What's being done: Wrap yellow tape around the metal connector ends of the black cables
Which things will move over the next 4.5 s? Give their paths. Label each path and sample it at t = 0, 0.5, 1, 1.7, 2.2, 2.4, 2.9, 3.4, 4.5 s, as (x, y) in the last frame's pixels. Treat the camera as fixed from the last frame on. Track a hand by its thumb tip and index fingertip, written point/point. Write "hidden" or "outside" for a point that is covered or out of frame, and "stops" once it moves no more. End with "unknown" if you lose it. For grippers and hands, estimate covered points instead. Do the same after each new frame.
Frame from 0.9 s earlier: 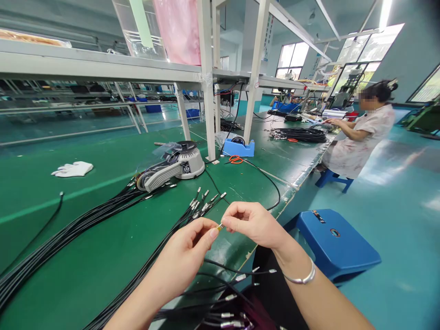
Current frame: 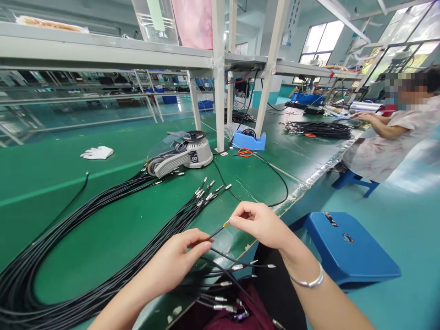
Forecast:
black cable with metal connectors: (217, 232) (213, 238) (228, 230) (235, 231) (239, 255) (240, 266) hidden hidden hidden
black cable with metal connectors: hidden hidden hidden hidden hidden hidden (202, 192) (210, 185) (192, 176)
piece of yellow tape: (226, 225) (229, 226) (232, 228) (237, 230) hidden hidden hidden hidden hidden
left hand: (213, 242)/(216, 246) (195, 259)/(199, 258) (232, 234)/(230, 250) (236, 232)/(235, 247) (230, 235)/(232, 246) (200, 207)/(198, 211) (195, 199)/(194, 199) (205, 194)/(205, 195) (191, 179)/(196, 179)
right hand: (232, 221)/(235, 227) (234, 223)/(237, 228) (237, 226)/(239, 231) (240, 230)/(242, 237) (247, 254)/(250, 262) (256, 255)/(257, 264) (225, 175)/(221, 181) (217, 166)/(216, 170) (197, 132)/(197, 138)

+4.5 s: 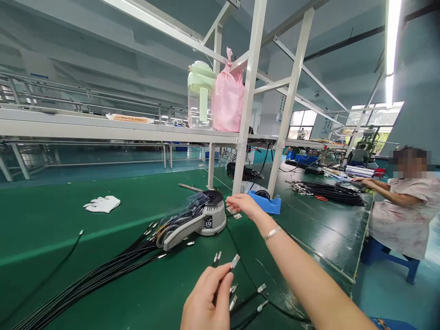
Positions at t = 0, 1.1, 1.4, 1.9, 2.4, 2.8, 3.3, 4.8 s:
black cable with metal connectors: (230, 268) (240, 275) (243, 277) (263, 326) outside outside outside outside
piece of yellow tape: hidden (231, 188) (269, 277) outside outside outside outside outside
right hand: (227, 199)/(226, 204) (233, 188)/(231, 190) (288, 299)/(273, 278) outside outside outside outside outside

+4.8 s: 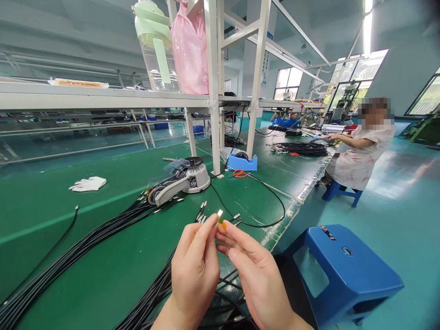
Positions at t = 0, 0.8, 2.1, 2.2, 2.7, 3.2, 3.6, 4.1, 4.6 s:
black cable with metal connectors: (217, 218) (224, 222) (233, 237) (237, 246) (253, 234) (254, 240) (252, 250) (262, 246) (270, 242)
piece of yellow tape: (222, 224) (229, 224) (233, 237) (237, 246) (254, 233) (262, 232) (265, 234) (266, 238) (271, 240)
left hand: (210, 233)/(218, 217) (220, 233)/(223, 224) (234, 238)/(231, 256) (237, 247)/(231, 265) (256, 236)/(255, 245) (253, 232)/(257, 242) (237, 271)/(238, 266) (261, 253)/(257, 258) (276, 243)/(271, 247)
right hand: (232, 247)/(224, 226) (232, 226)/(233, 235) (237, 237)/(238, 237) (239, 245)/(236, 240) (256, 227)/(255, 234) (267, 229)/(266, 232) (270, 230)/(267, 228) (271, 235)/(269, 233) (274, 237)/(273, 237)

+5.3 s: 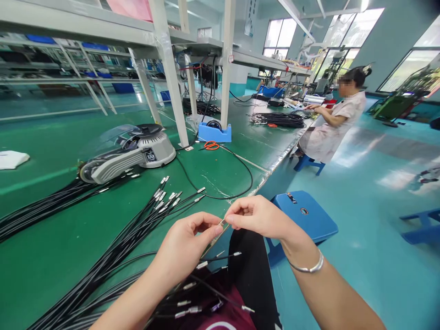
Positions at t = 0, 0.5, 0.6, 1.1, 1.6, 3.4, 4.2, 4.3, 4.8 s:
black cable with metal connectors: (221, 224) (222, 224) (221, 224) (225, 234) hidden hidden hidden hidden hidden
black cable with metal connectors: hidden hidden hidden hidden (195, 193) hidden (166, 196) (166, 197) (162, 196)
piece of yellow tape: hidden hidden hidden hidden hidden (150, 116) (171, 203) (170, 203) (167, 202)
left hand: (225, 226)/(224, 230) (223, 229)/(223, 241) (223, 227)/(221, 245) (223, 232)/(223, 246) (199, 199)/(201, 203) unknown
right hand: (227, 220)/(228, 222) (226, 222)/(226, 225) (226, 223)/(226, 227) (229, 233)/(232, 235) (235, 208)/(232, 210) (150, 114)/(149, 118) (167, 239)/(174, 206) (166, 241)/(173, 206) (160, 239)/(170, 204)

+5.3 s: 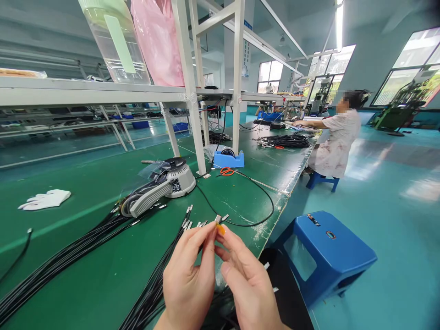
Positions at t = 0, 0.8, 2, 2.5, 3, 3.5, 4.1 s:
black cable with metal connectors: (216, 223) (213, 224) (221, 231) (222, 235) stops
left hand: (213, 239)/(217, 227) (211, 234)/(214, 228) (220, 235)/(223, 249) (223, 239)/(225, 259) (224, 240)/(223, 240) (224, 239)/(223, 247) (225, 235)/(225, 254)
right hand: (223, 265)/(223, 231) (238, 235)/(231, 226) (227, 234)/(227, 241) (227, 240)/(230, 245) (231, 240)/(231, 247) (229, 238)/(230, 248) (229, 237)/(229, 244)

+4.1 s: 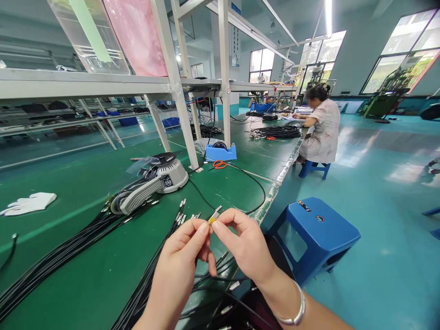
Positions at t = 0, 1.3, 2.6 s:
black cable with metal connectors: (210, 223) (241, 231) (247, 237)
piece of yellow tape: (211, 221) (242, 229) (251, 235)
left hand: (211, 224)/(211, 241) (241, 235)/(245, 240) (248, 240)/(248, 253)
right hand: (216, 225)/(216, 232) (248, 227)/(251, 231) (254, 231)/(257, 236)

